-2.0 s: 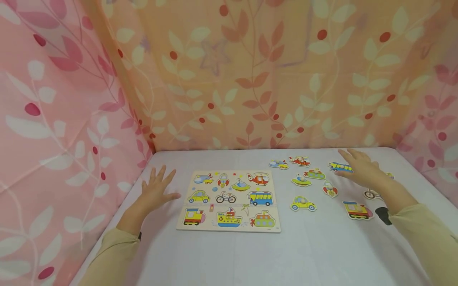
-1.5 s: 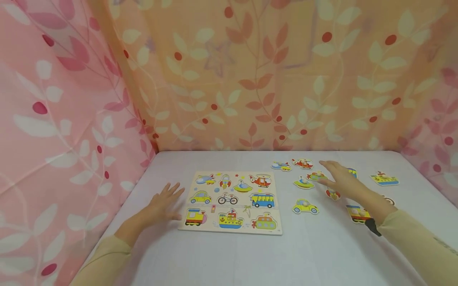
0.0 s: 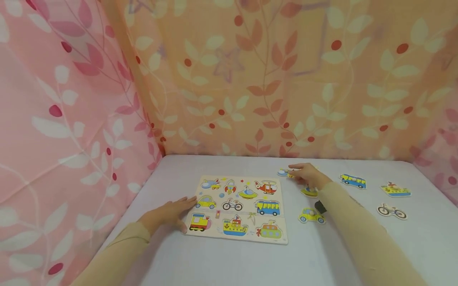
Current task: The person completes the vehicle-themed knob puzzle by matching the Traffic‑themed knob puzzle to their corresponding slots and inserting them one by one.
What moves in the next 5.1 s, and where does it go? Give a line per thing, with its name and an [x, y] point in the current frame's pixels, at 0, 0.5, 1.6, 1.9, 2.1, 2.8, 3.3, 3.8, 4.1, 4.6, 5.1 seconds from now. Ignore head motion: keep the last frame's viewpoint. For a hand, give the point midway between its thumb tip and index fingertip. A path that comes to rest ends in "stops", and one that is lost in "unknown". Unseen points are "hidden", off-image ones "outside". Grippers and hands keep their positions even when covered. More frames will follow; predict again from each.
blue and yellow airplane puzzle piece: [287, 174] [287, 173] [285, 174] [282, 174] [278, 173] [265, 174] [255, 176] [249, 177] [244, 178] [238, 180] [232, 180]
right hand: [289, 170] [288, 171] [286, 171] [284, 171] [280, 171] [265, 171] [255, 173] [247, 175] [244, 176] [237, 177] [230, 178]

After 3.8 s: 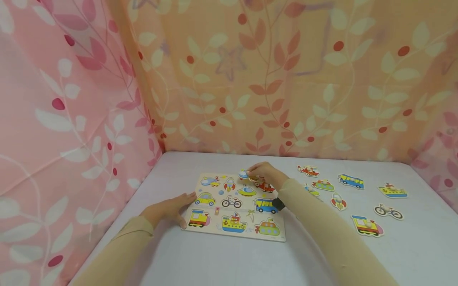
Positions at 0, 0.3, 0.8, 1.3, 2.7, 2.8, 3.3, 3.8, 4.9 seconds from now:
blue and yellow airplane puzzle piece: [248, 176] [244, 176] [238, 178] [231, 178] [211, 182] stops
right hand: [247, 173] [243, 174] [237, 175] [229, 175] [210, 180] [210, 181] [208, 180] [211, 179] [245, 163]

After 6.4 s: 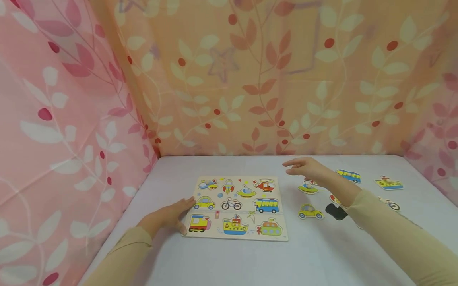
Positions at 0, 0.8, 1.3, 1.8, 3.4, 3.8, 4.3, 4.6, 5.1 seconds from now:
red-finned rocket puzzle piece: [336, 199] [336, 199] [336, 199] [336, 199] [338, 198] [337, 198] [332, 194] [321, 192] [301, 190]
right hand: [284, 169] [311, 176] [327, 188] [337, 193] [337, 199] [337, 198] [331, 194] [319, 193] [300, 190]

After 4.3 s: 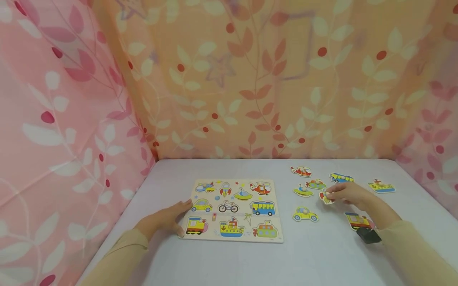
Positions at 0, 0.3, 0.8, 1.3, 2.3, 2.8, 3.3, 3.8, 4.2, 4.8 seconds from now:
red-finned rocket puzzle piece: [326, 196] [315, 193] [296, 192] [284, 189] [261, 186] [251, 186] [241, 185] [230, 187] [228, 187] [226, 190]
right hand: [326, 196] [314, 195] [295, 192] [283, 190] [259, 185] [250, 185] [240, 185] [231, 185] [227, 186] [224, 188]

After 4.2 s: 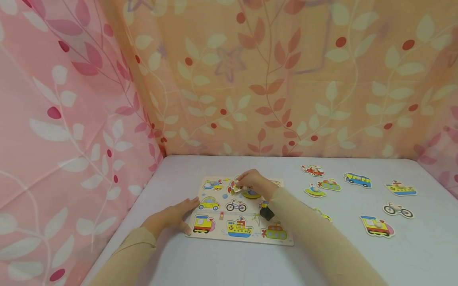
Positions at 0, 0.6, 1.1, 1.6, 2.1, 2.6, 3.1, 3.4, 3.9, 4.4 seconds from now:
right hand: [235, 184] [232, 186] [233, 189] [234, 182] [246, 178] [272, 176] [298, 180] [310, 181] [316, 186] [316, 190]

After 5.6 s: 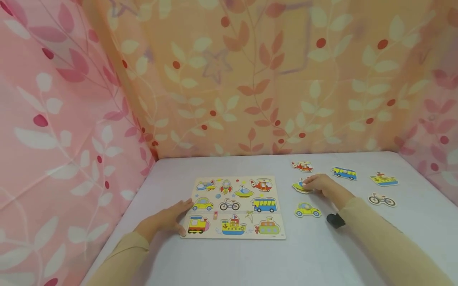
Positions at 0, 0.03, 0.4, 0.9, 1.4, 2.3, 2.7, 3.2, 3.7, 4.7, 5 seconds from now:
yellow flying saucer puzzle piece: [302, 187] [301, 187] [297, 184] [283, 184] [272, 184] [253, 189] [246, 191] stops
right hand: [304, 187] [304, 187] [298, 185] [284, 184] [274, 184] [252, 188] [246, 190] [244, 191] [243, 192] [256, 184] [268, 183]

